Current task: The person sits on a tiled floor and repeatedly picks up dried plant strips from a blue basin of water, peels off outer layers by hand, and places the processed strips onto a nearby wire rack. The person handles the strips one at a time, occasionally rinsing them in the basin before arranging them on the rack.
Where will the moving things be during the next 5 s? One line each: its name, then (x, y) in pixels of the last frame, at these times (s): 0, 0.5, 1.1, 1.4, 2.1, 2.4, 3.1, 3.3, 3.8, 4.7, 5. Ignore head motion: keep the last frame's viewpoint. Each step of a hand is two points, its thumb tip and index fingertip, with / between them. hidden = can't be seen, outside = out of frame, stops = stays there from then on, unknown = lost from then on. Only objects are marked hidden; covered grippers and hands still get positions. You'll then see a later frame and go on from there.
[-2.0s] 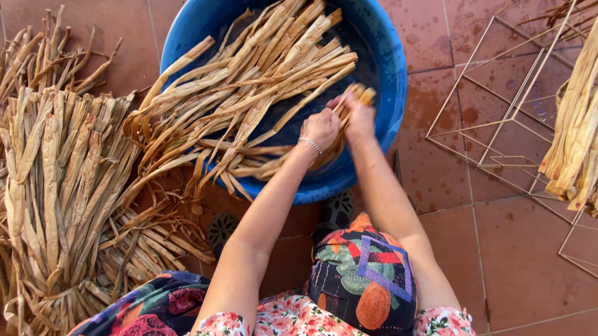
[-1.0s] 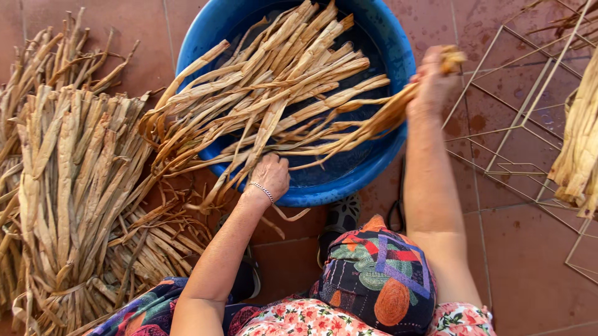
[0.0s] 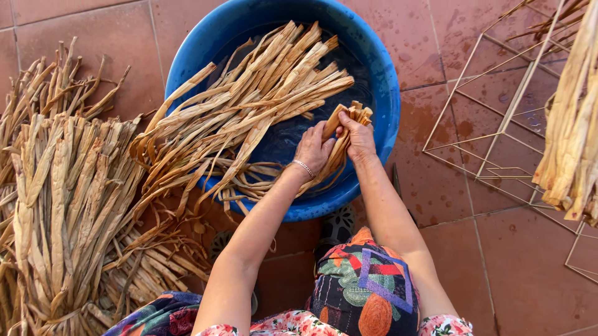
bunch of dried plant strips: (316, 174) (314, 169) (313, 162) (308, 166) (315, 171) (308, 172) (313, 173) (314, 174) (314, 176) (317, 173) (318, 158)
left hand: (334, 138)/(326, 119) (326, 138)/(323, 134) (294, 135)/(292, 126) (280, 134)/(284, 108) (295, 149)/(295, 151) (287, 127)/(283, 126) (300, 152)/(298, 151) (308, 153)/(307, 154) (317, 150)/(314, 136) (318, 143)/(317, 135) (296, 164)/(292, 164)
right hand: (340, 113)/(341, 111) (337, 116)/(339, 109) (331, 122)/(331, 111) (326, 142)/(320, 126) (330, 136)/(331, 128) (314, 140)/(313, 131) (323, 138)/(322, 131) (320, 140)/(321, 134) (317, 143)/(323, 138) (339, 111)/(333, 107) (385, 94)/(377, 97)

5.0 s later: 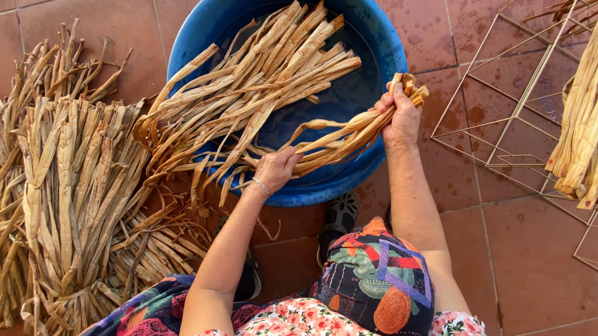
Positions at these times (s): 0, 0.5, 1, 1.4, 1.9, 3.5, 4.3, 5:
bunch of dried plant strips: (325, 149) (323, 142) (309, 154) (322, 117) (359, 56) outside outside (342, 144)
left hand: (302, 156)/(298, 156) (303, 165)/(299, 131) (300, 165)/(295, 148) (276, 160)/(272, 144) (235, 107)/(233, 95) (386, 29)/outside (255, 20)/(267, 11) (263, 146)/(255, 125)
right hand: (396, 82)/(388, 86) (381, 79)/(385, 79) (325, 124)/(322, 110) (423, 32)/(433, 26) outside outside outside (468, 87)/(470, 80)

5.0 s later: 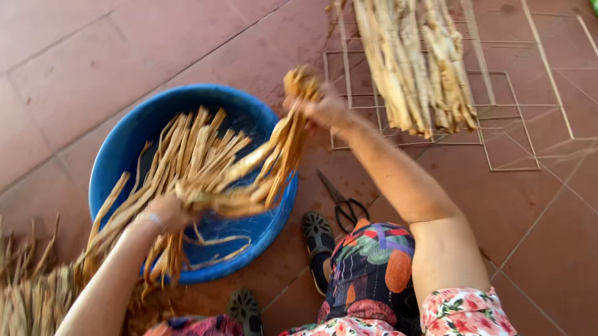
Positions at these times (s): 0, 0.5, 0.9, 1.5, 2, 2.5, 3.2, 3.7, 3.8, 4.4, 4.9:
bunch of dried plant strips: (257, 182) outside (428, 49) (432, 52) (431, 74) stops
bunch of dried plant strips: hidden hidden hidden hidden hidden hidden hidden (215, 230) (219, 223) (238, 207) (270, 176)
left hand: (200, 219)/(187, 207) outside (269, 151)/(273, 131) (224, 198)/(223, 187) (191, 207)/(188, 198) unknown
right hand: (287, 102)/(289, 98) (523, 7)/(516, 3) (488, 82)/(486, 84) (465, 97)/(474, 93) (369, 69)/(388, 40) (220, 170)/(218, 148) (119, 122)/(133, 123) (251, 161)/(249, 170) (247, 168)/(244, 175) (264, 138)/(259, 148) (285, 92)/(278, 102)

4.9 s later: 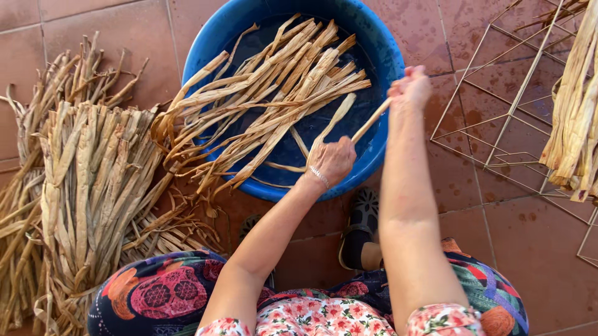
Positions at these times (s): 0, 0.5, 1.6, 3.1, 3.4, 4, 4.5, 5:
bunch of dried plant strips: (353, 140) (364, 140) (335, 169) (370, 134) (373, 126) (321, 154) (331, 141) (330, 140)
left hand: (352, 146)/(346, 151) (328, 163)/(321, 169) (346, 104)/(344, 110) (348, 158)/(338, 166) (313, 161)/(310, 164) (300, 111)/(300, 106) (327, 137)/(317, 134) (328, 105)/(328, 111)
right hand: (423, 58)/(407, 65) (508, 37)/(482, 43) (351, 90)/(341, 95) (475, 43)/(474, 42) (509, 39)/(497, 40) (344, 99)/(340, 107) (328, 100)/(331, 100) (324, 94)/(324, 96)

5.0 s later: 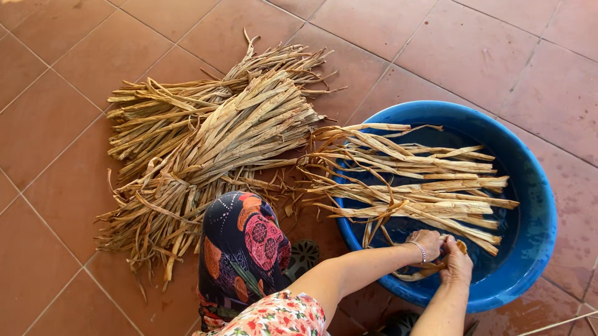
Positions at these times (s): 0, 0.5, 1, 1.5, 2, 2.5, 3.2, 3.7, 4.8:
bunch of dried plant strips: (420, 269) (413, 252) (469, 269) (406, 287) (415, 275) (432, 281) (467, 279) (487, 308) (401, 275)
left hand: (448, 244)/(440, 247) (440, 274)/(435, 273) (423, 276)/(415, 275) (419, 239)/(427, 234) (407, 257)/(410, 254) (457, 252)/(452, 247) (456, 291)/(444, 285) (451, 316)/(439, 312) (406, 224)/(409, 219)
right hand: (448, 231)/(446, 232) (480, 246)/(474, 243) outside (453, 244)/(455, 251) (467, 256)/(461, 257) (474, 243)/(465, 239) (552, 278)/(541, 279) outside (437, 245)/(436, 248)

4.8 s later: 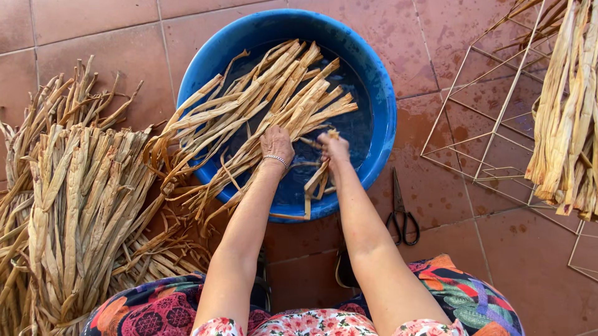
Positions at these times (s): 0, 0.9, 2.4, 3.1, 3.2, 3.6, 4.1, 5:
bunch of dried plant strips: (316, 177) (321, 167) (368, 121) (342, 143) (327, 155) (322, 166) (334, 150) (261, 115)
left hand: (287, 139)/(286, 133) (314, 149)/(313, 143) (352, 151)/(348, 155) (286, 148)/(284, 144) (288, 129)/(282, 125) (298, 122)/(294, 117) (285, 127)/(285, 121) (241, 102)/(245, 94)
right hand: (317, 133)/(319, 135) (333, 112)/(327, 113) (418, 65)/(419, 67) (393, 75)/(393, 81) (347, 97)/(354, 97) (326, 119)/(326, 121) (347, 104)/(350, 87) (289, 139)/(284, 129)

